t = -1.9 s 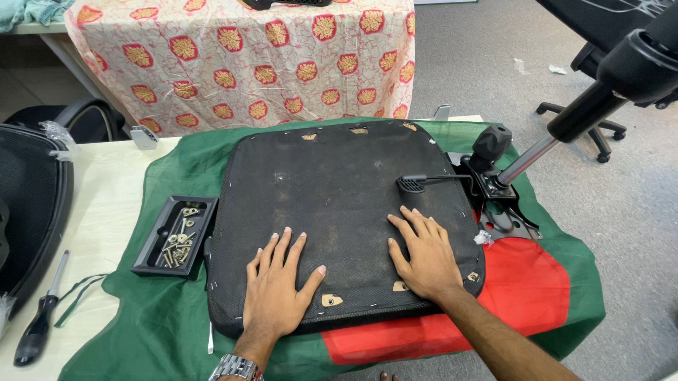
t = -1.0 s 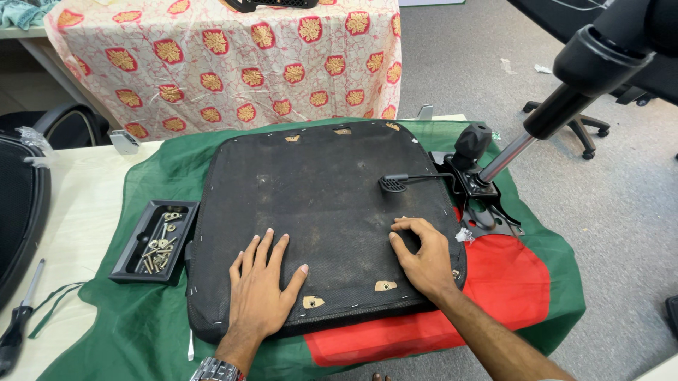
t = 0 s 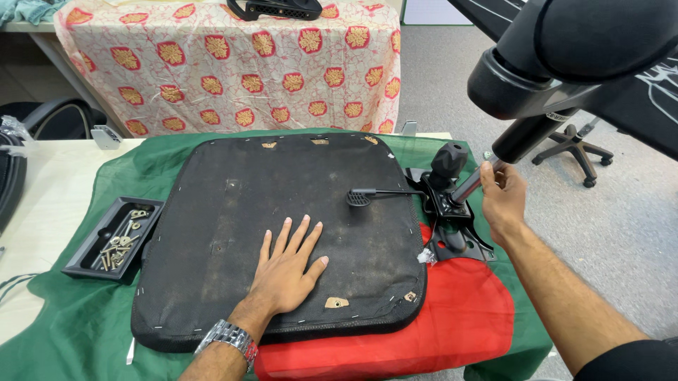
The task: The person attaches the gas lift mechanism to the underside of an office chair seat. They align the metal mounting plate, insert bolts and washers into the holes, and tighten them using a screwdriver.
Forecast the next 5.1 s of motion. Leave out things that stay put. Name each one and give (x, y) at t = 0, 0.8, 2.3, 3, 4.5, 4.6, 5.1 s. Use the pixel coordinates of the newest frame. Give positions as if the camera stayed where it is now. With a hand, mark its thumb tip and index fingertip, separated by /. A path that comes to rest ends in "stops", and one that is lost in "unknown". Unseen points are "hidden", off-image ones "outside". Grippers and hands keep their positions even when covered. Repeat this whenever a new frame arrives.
gas lift mechanism with black mounting plate and chair base: (466, 188) (465, 191) (379, 185) (353, 184) (254, 177) (248, 178) (246, 180)
left hand: (324, 261)/(317, 227) (323, 263)/(315, 231) (274, 261)/(276, 265) (289, 265)/(304, 279) (192, 227)/(202, 244) (187, 251)/(193, 261) (192, 275)/(189, 266)
right hand: (484, 164)/(481, 171) (470, 150)/(483, 156) (363, 119)/(374, 128) (350, 119)/(361, 125) (236, 94)/(250, 120) (227, 97)/(240, 116) (213, 106)/(232, 129)

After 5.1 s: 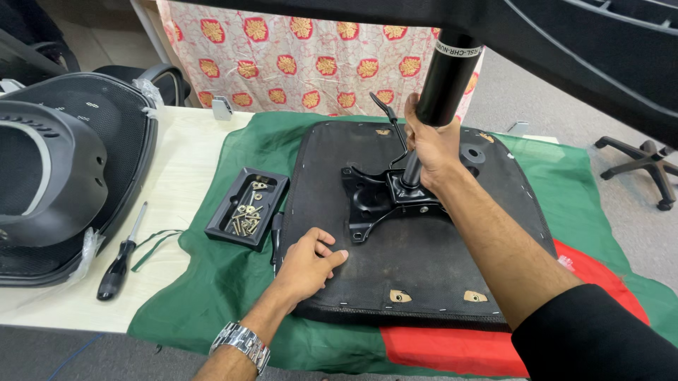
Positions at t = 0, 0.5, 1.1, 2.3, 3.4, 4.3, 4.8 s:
gas lift mechanism with black mounting plate and chair base: (413, 169) (418, 167) (418, 163) (427, 160) (419, 163) (413, 166) (413, 167)
left hand: (345, 255)/(333, 245) (368, 251)/(347, 225) (363, 268)/(354, 225) (370, 260)/(357, 218) (358, 258)/(350, 223) (358, 234)/(342, 198) (359, 232)/(345, 202)
right hand: (405, 95)/(410, 119) (410, 95)/(411, 113) (415, 66)/(434, 75) (484, 128)/(474, 132) (492, 209)/(482, 207) (461, 240)/(475, 218) (461, 244)/(481, 216)

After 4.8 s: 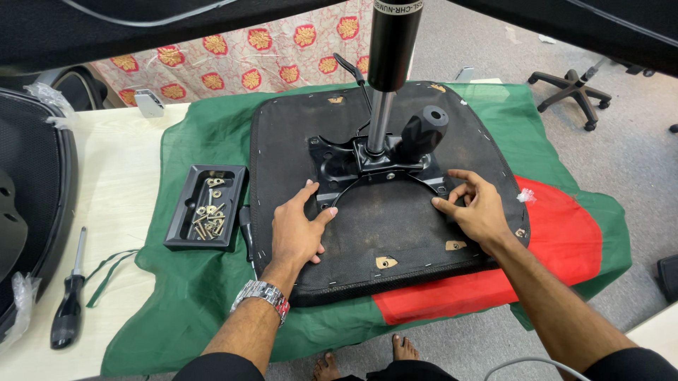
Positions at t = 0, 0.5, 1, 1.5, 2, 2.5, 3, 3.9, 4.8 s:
right hand: (434, 203)/(448, 172) (437, 199)/(438, 190) (460, 192)/(461, 184) (425, 196)/(434, 183) (430, 189)/(434, 186) (435, 195)/(446, 186) (452, 203)/(462, 188) (444, 202)/(452, 188) (433, 189)/(437, 188)

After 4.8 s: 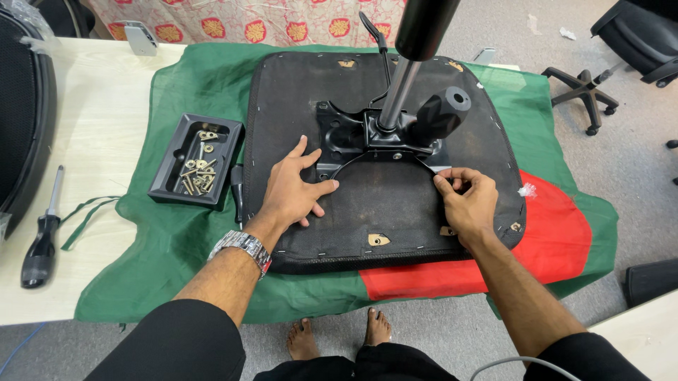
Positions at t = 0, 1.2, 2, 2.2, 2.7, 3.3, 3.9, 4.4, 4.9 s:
left hand: (333, 187)/(314, 151) (347, 165)/(343, 169) (345, 181)/(342, 180) (341, 186)/(337, 184) (344, 174)/(340, 175) (347, 175)/(335, 175) (341, 193)/(328, 179) (339, 187)/(319, 177) (340, 182)/(317, 170)
right hand: (437, 179)/(441, 178) (449, 200)/(456, 196) (477, 176)/(473, 167) (477, 174)/(472, 169) (446, 188)/(455, 166) (446, 182)/(460, 170) (440, 185)/(456, 170) (439, 180)/(457, 169) (439, 178)/(445, 168)

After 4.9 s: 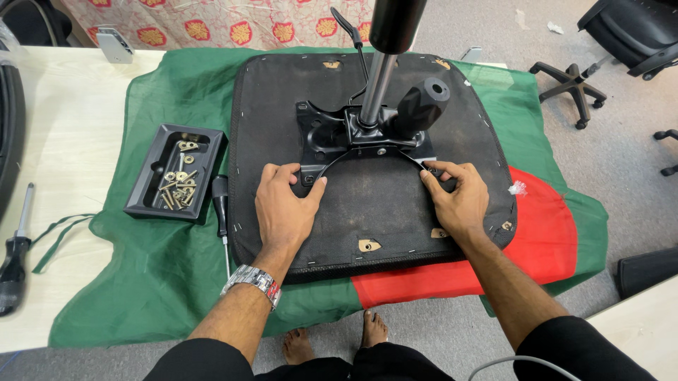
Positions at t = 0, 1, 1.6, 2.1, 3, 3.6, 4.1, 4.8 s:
gas lift mechanism with black mounting plate and chair base: (372, 108) (371, 107) (374, 110) (379, 108) (386, 111) (396, 113) (387, 110) (385, 113)
left hand: (321, 181)/(298, 170) (324, 177)/(319, 182) (327, 180)/(321, 182) (333, 205)/(323, 176) (334, 210)/(324, 183) (436, 183)/(416, 171) (453, 131)/(425, 107) (450, 129)/(424, 107)
right hand: (422, 173)/(428, 163) (426, 173)/(426, 164) (427, 177)/(427, 167) (430, 178)/(431, 166) (445, 181)/(447, 167) (465, 145)/(465, 136) stops

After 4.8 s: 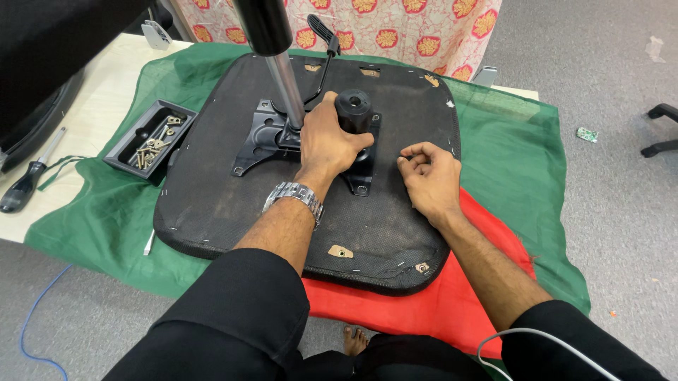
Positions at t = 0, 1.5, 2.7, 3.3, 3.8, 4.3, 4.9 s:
gas lift mechanism with black mounting plate and chair base: (295, 110) (286, 105) (277, 101) (275, 105) stops
left hand: (371, 138)/(346, 112) (230, 181)/(229, 163) (221, 187)/(224, 162) (228, 169)/(219, 163) stops
right hand: (403, 161)/(405, 157) (315, 115)/(336, 103) (328, 160)/(358, 146) (331, 181)/(351, 165) (337, 183)/(361, 170) (337, 182)/(353, 168) (331, 186)/(348, 176)

